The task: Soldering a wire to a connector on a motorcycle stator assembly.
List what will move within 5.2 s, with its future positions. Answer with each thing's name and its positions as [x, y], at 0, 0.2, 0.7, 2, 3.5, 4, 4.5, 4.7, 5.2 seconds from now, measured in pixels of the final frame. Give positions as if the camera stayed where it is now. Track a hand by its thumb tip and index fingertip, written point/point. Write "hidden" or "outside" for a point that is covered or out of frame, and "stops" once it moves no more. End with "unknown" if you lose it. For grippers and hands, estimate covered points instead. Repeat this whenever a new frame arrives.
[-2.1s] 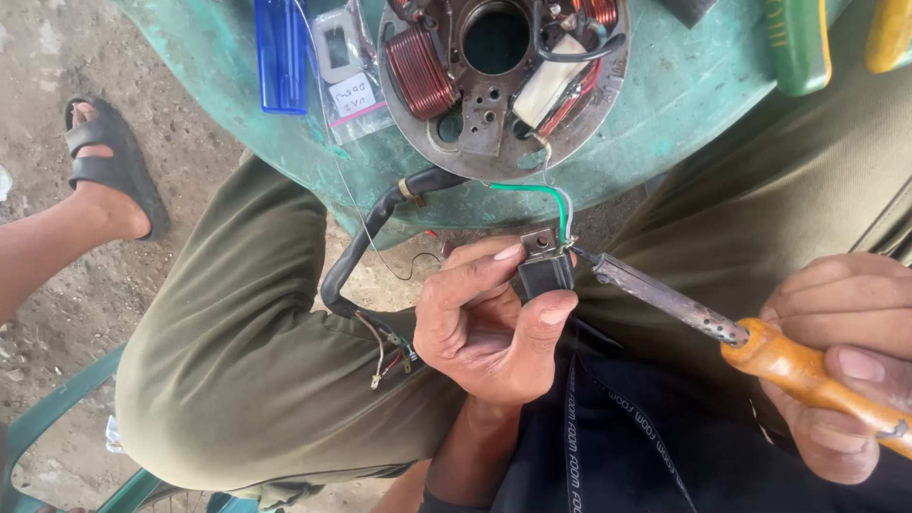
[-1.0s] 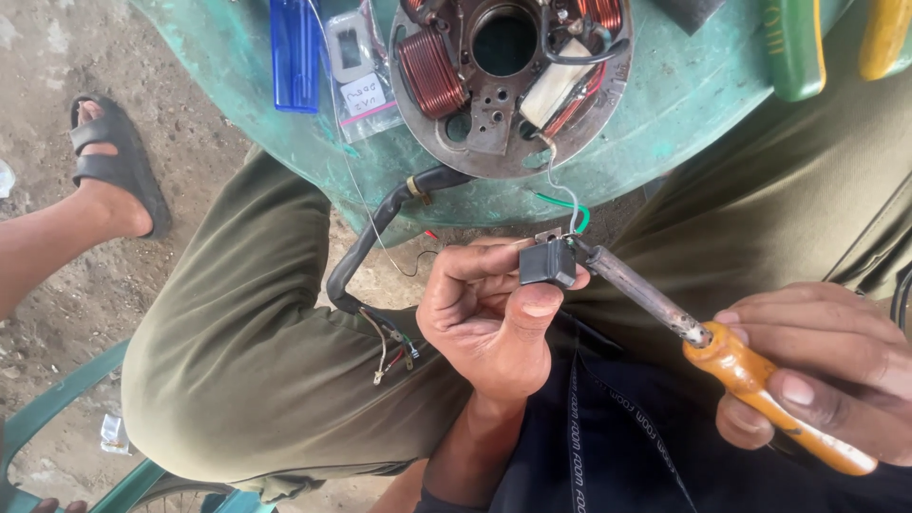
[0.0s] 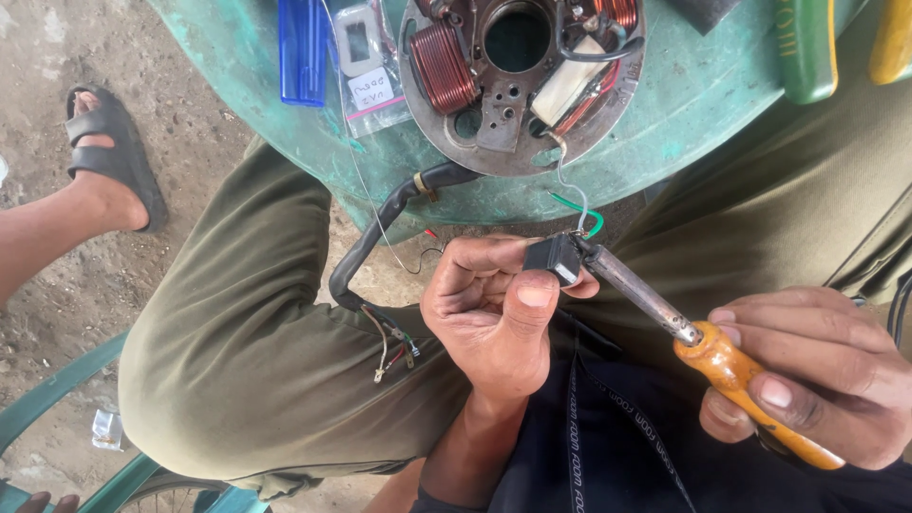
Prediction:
orange-handled soldering iron: [708, 351] [708, 349] [709, 348] [758, 351] [859, 322] [863, 310] [808, 313] [778, 313] [776, 311]
small black connector module: [553, 258] [555, 257] [558, 253] [571, 251] [571, 257] [575, 253] [569, 255] [569, 250] [558, 258]
left hand: [544, 278]/[522, 265] [544, 277]/[522, 265] [549, 276]/[524, 261] [577, 274]/[540, 253] [581, 278]/[538, 246] [588, 279]/[540, 246] [581, 276]/[538, 249] [578, 272]/[539, 248] [575, 279]/[528, 250]
right hand: [718, 395]/[763, 380] [721, 392]/[762, 376] [722, 397]/[763, 373] [822, 431]/[850, 377] outside outside [866, 389]/outside [902, 407]/[868, 317] outside/[868, 300]

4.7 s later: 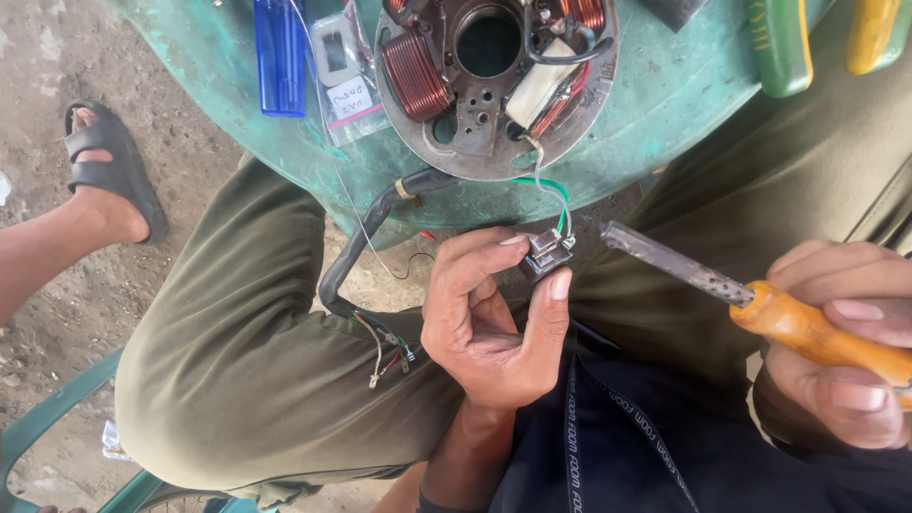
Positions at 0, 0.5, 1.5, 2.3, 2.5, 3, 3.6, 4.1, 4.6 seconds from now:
orange-handled soldering iron: [762, 308] [761, 306] [759, 307] [743, 314] [755, 310] [757, 307] [759, 310] [773, 314] [768, 312]
left hand: [557, 275]/[517, 252] [555, 282]/[507, 255] [544, 274]/[506, 253] stops
right hand: [885, 399]/[850, 310] [897, 383]/[849, 293] [874, 366]/[843, 298] [855, 369]/[824, 306] [882, 397]/[832, 301] [880, 384]/[846, 299] [887, 392]/[845, 299] [883, 382]/[848, 299] [891, 401]/[845, 301]

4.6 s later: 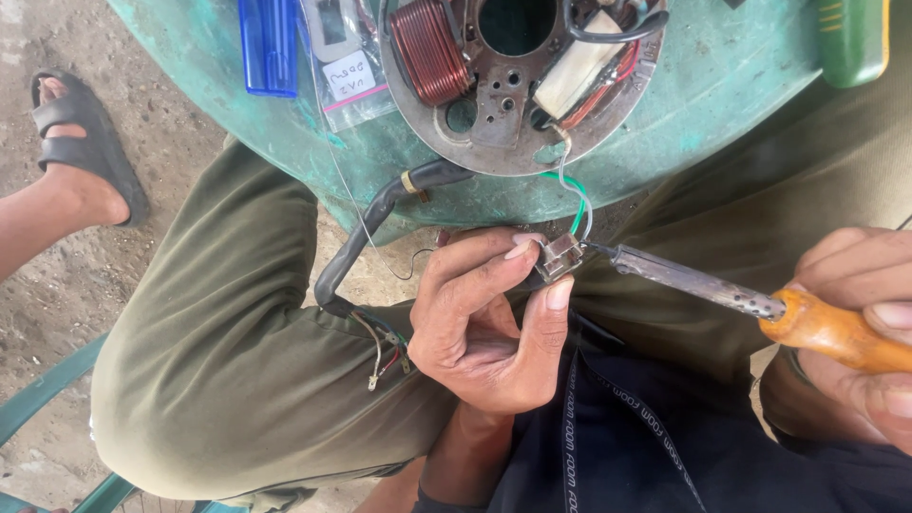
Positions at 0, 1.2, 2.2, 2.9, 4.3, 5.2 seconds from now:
orange-handled soldering iron: [791, 316] [790, 320] [789, 320] [790, 321] [795, 322] [821, 316]
right hand: outside/[877, 309] outside/[878, 310] outside/[860, 315] outside/[873, 312] [793, 322]/[854, 314] outside/[824, 322]

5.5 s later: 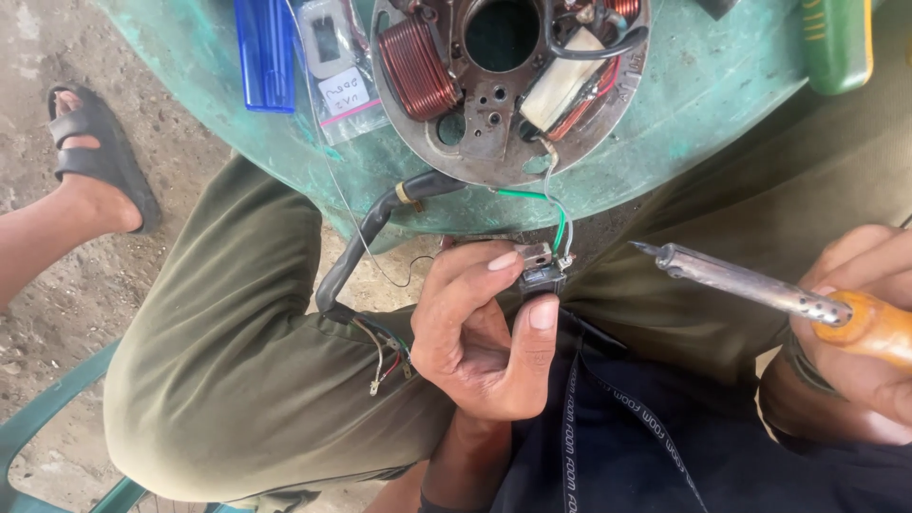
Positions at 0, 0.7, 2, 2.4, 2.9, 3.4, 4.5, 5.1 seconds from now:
orange-handled soldering iron: [841, 316] [865, 292] [542, 174] [544, 171] [542, 171] [543, 173] [551, 170] [549, 164]
small black connector module: [539, 271] [543, 292] [519, 276] [526, 277] [519, 278] [521, 279] stops
left hand: [544, 301]/[506, 268] [542, 322]/[511, 270] [463, 287]/[527, 279] [526, 300]/[524, 269] [511, 301]/[527, 272] [515, 302]/[531, 281] [516, 304]/[527, 292] [522, 308]/[528, 288]
right hand: outside/[831, 318] outside/[850, 313] [642, 299]/[571, 286] [636, 301]/[577, 287] [610, 291]/[575, 288] [616, 292]/[573, 284] [613, 277]/[583, 277] [603, 271]/[581, 275]

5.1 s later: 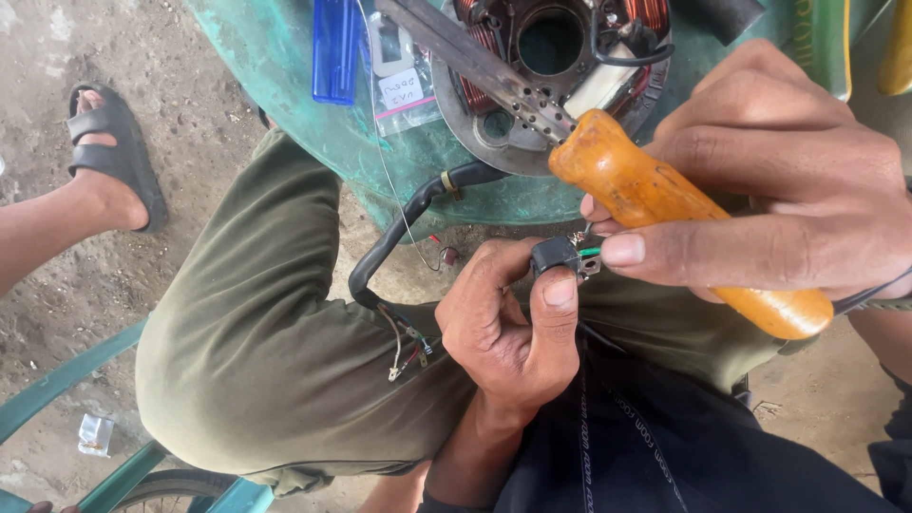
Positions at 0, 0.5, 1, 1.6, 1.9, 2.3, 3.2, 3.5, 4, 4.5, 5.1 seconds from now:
orange-handled soldering iron: [589, 148] [615, 139] [803, 313] [740, 354] [733, 352] [727, 349] [737, 346] [786, 347] [746, 355] [738, 354] [720, 355]
small black connector module: [557, 256] [558, 266] [560, 274] [568, 276] [568, 278] [565, 274] [575, 275] stops
left hand: [558, 273]/[556, 266] [573, 275]/[535, 250] [580, 284]/[534, 261] [594, 293]/[544, 259] [590, 291]/[544, 260] [587, 284]/[542, 260] [588, 278]/[546, 259] [590, 285]/[545, 263] [587, 288]/[540, 262] [586, 288]/[543, 261] [591, 288]/[547, 259]
right hand: [630, 241]/[613, 241] [676, 239]/[647, 241] [875, 333]/[829, 347] [798, 372]/[764, 385] [751, 385]/[776, 360] [763, 394]/[809, 366] [777, 394]/[823, 362] [833, 396]/[883, 361] [809, 408]/[839, 365] [772, 394]/[820, 367] [757, 408]/[794, 374]

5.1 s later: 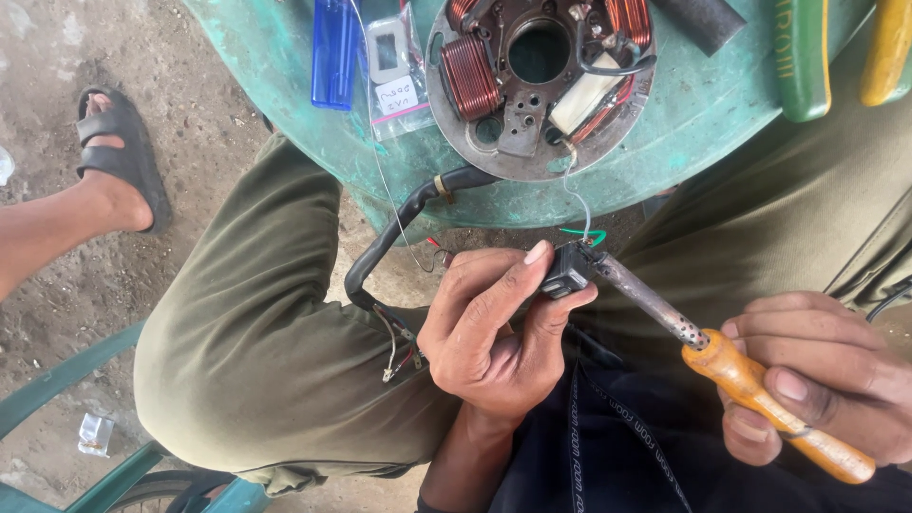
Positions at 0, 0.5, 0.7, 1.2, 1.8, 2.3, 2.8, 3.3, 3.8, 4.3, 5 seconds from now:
orange-handled soldering iron: [712, 355] [750, 356] [754, 354] [783, 345] [798, 353] [781, 350] [752, 333] [758, 341] [753, 331] [762, 320] [754, 333]
small black connector module: [567, 271] [572, 270] [568, 270] [560, 270] [562, 271] [564, 265] [565, 257] [563, 266] [562, 261] [564, 252] [564, 248]
left hand: [583, 285]/[540, 256] [588, 283]/[543, 257] [582, 279]/[542, 258] [576, 284]/[539, 258] [578, 286]/[545, 269] [566, 283]/[527, 263] [555, 271]/[535, 246] [564, 281]/[535, 266] [559, 277]/[533, 258] [547, 273]/[535, 240] [548, 272]/[536, 235]
right hand: [749, 409]/[784, 374] [804, 423]/[841, 383] [797, 419]/[843, 380] [862, 387]/[844, 352] [882, 450]/[889, 365] [856, 422]/[885, 370] [835, 397]/[849, 336] [861, 410]/[862, 348] [857, 395]/[858, 333] [872, 384]/[857, 320] [862, 417]/[833, 334]

